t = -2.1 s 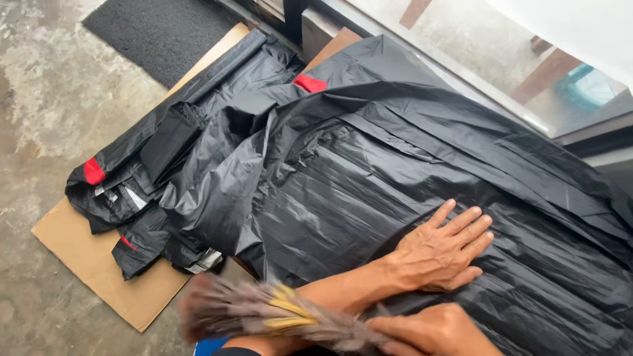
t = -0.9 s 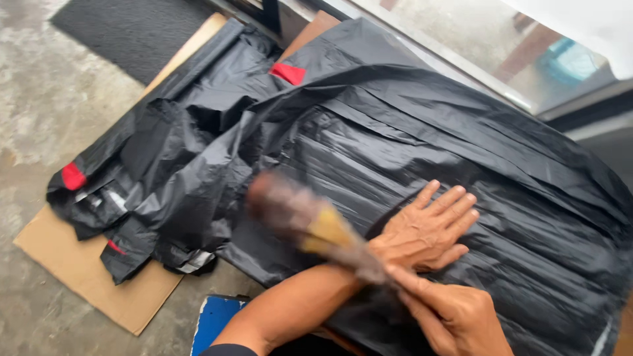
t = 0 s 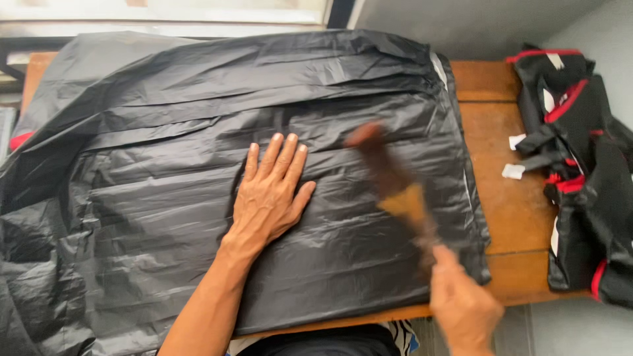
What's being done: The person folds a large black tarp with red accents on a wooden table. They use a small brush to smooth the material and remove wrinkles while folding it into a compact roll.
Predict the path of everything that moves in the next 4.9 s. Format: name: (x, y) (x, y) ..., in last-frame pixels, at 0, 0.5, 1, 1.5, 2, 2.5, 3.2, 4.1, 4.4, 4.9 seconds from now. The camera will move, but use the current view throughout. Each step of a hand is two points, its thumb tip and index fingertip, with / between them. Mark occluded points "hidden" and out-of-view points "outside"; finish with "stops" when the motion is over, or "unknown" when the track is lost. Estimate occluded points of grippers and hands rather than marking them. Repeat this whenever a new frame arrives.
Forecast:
black tarp with red accents: (247, 188) (257, 194) (272, 198) (258, 150) (251, 143) (247, 141) (253, 218) (237, 187) (265, 179) (284, 176)
brown feather duster: (401, 200) (530, 193) (536, 164) (536, 164) (536, 164) (536, 164) (536, 164) (536, 164) (536, 164) (532, 186)
left hand: (313, 183)/(305, 147) (301, 180)/(296, 143) (177, 96)/(145, 42) (156, 70)/(94, 21) (113, 58)/outside (12, 45)/outside outside/(3, 266) (228, 256)/(237, 249) (343, 268)/(355, 219) (398, 206)/(398, 162)
right hand: (444, 264)/(440, 247) (535, 267)/(553, 249) (432, 114)/(442, 72) (391, 45)/(418, 27) (397, 49)/(417, 26) (433, 48)/outside (520, 233)/(504, 210) (391, 237)/(393, 219) (395, 238)/(398, 230) (525, 245)/(545, 221)

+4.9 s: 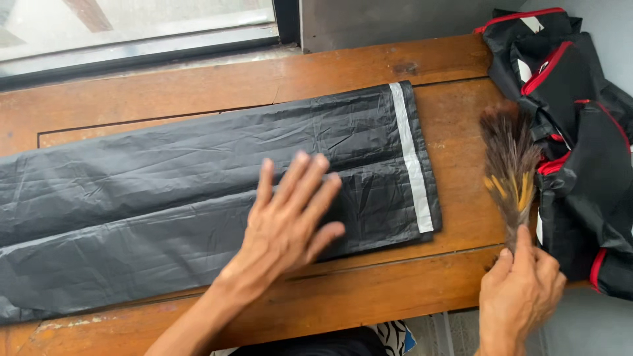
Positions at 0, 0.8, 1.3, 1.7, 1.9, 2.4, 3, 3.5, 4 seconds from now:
black tarp with red accents: (213, 203) (207, 213) (208, 202) (206, 201) (204, 199) (203, 200) (204, 203) (207, 201) (172, 212)
brown feather duster: (512, 188) (411, 161) (435, 167) (393, 162) (312, 179) (328, 176) (451, 186) (382, 173) (232, 210)
left hand: (342, 224)/(336, 179) (342, 215)/(319, 157) (308, 186)/(286, 139) (290, 182)/(276, 141) (289, 183)/(275, 142) (288, 182)/(274, 142) (290, 182)/(276, 140) (281, 165)/(267, 128) (222, 161)/(211, 125)
right hand: (504, 254)/(523, 228) (418, 224)/(418, 195) (430, 231)/(438, 201) (391, 220)/(395, 191) (329, 243)/(323, 210) (354, 231)/(345, 202) (444, 246)/(450, 220) (362, 235)/(368, 203) (260, 269)/(242, 241)

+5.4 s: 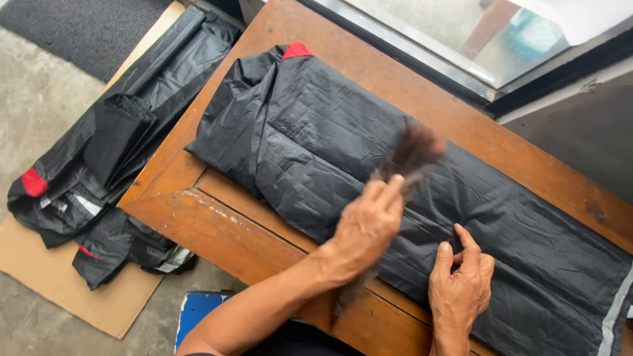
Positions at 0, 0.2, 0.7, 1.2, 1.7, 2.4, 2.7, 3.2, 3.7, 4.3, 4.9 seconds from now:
black tarp with red accents: (410, 213) (405, 202) (401, 207) (380, 194) (370, 185) (387, 200) (394, 192) (410, 206) (430, 213) (401, 249) (371, 237)
brown feather duster: (391, 193) (307, 143) (378, 183) (281, 155) (318, 137) (367, 150) (559, 272) outside outside stops
left hand: (386, 205)/(394, 200) (312, 147)/(312, 141) (368, 201)/(374, 170) (270, 202)/(269, 181) (273, 158)/(276, 142) (328, 106)/(320, 69) (330, 110)/(325, 76) (370, 259)/(407, 255) (399, 240)/(414, 240) (271, 234)/(299, 217) (349, 168)/(342, 162)
right hand: (444, 247)/(458, 226) (444, 248)/(459, 226) (347, 255)/(373, 217) (291, 229)/(292, 187) (319, 210)/(326, 171) (359, 219)/(371, 182) (515, 326)/(539, 299) outside outside outside (539, 332)/(549, 335)

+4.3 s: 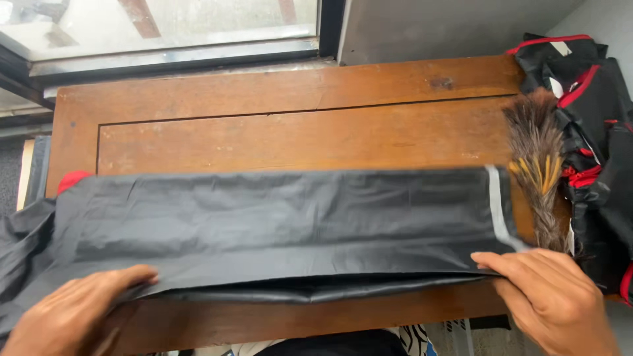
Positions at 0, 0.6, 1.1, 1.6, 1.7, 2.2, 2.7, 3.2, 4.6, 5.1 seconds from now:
black tarp with red accents: (272, 232) (256, 236) (258, 237) (237, 220) (202, 221) (247, 210) (258, 195) (256, 194) (266, 188) (263, 187)
brown feather duster: (539, 178) (539, 178) (539, 178) (539, 178) (539, 178) (539, 178) (534, 162) (465, 158) (465, 167) (392, 174)
left hand: (134, 305)/(149, 274) (175, 201)/(166, 200) (179, 192)/(157, 199) (175, 175)/(189, 151) (290, 185)/(283, 157) (330, 175)/(319, 163) (340, 151)/(329, 142) (340, 149)/(324, 142) (344, 137)/(330, 135) (342, 134)/(328, 133)
right hand: (498, 271)/(480, 257) (427, 217)/(436, 213) (427, 211)/(446, 218) (385, 166)/(398, 167) (386, 164)/(398, 164) (521, 158)/(526, 156) (524, 221)/(541, 191) (480, 213)/(473, 185) (467, 220)/(470, 192) (411, 230)/(402, 202)

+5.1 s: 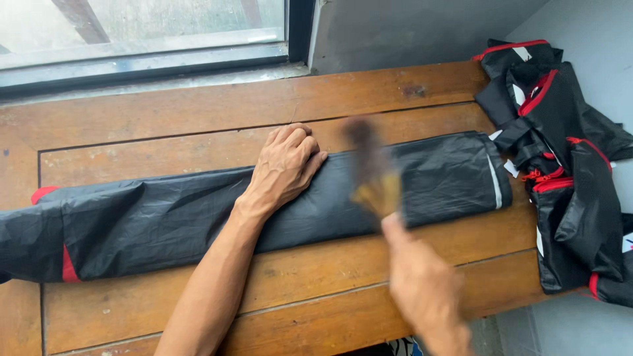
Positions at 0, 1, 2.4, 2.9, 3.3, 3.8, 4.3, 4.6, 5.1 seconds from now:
black tarp with red accents: (242, 210) (246, 213) (263, 206) (224, 208) (222, 211) (232, 210) (247, 207) (263, 209) (281, 182)
brown feather duster: (377, 190) (319, 165) (299, 143) (296, 144) (50, 229) (290, 160) (451, 142) (499, 133) (574, 160)
left hand: (326, 154)/(310, 153) (303, 166)/(304, 149) (237, 217)/(226, 183) (72, 202)/(64, 170) (62, 206)/(50, 192) (67, 198)/(60, 194) (90, 177)/(108, 147) (297, 213)/(281, 148) (281, 189)/(278, 158)
right hand: (400, 248)/(390, 219) (340, 226)/(336, 188) (317, 202)/(323, 163) (318, 201)/(325, 163) (123, 276)/(99, 240) (318, 213)/(312, 178) (449, 194)/(452, 163) (466, 194)/(487, 170) (520, 201)/(564, 183)

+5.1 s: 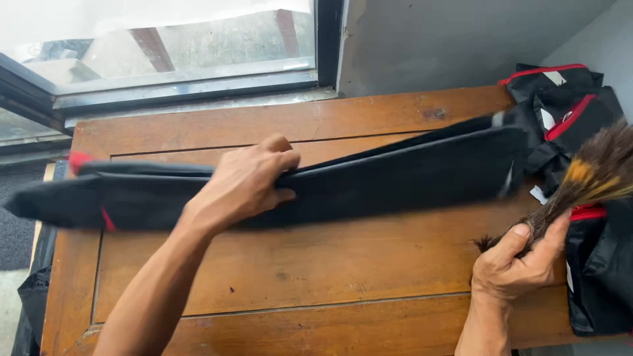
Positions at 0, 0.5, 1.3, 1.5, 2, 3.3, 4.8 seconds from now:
black tarp with red accents: (292, 193) (252, 190) (244, 225) (247, 222) (255, 218) (263, 225) (253, 214)
brown feather duster: (574, 188) (531, 170) (530, 167) (467, 190) (392, 198) hidden (507, 204)
left hand: (290, 199)/(289, 171) (261, 236)/(266, 209) (356, 250)/(365, 212) (358, 259)/(367, 195) (368, 254)/(369, 191) outside (349, 240)/(332, 175)
right hand: (525, 228)/(570, 212) (492, 224)/(523, 205) (498, 228)/(521, 205) (469, 252)/(472, 225) (401, 263)/(403, 230) (62, 329)/outside (503, 259)/(510, 233)

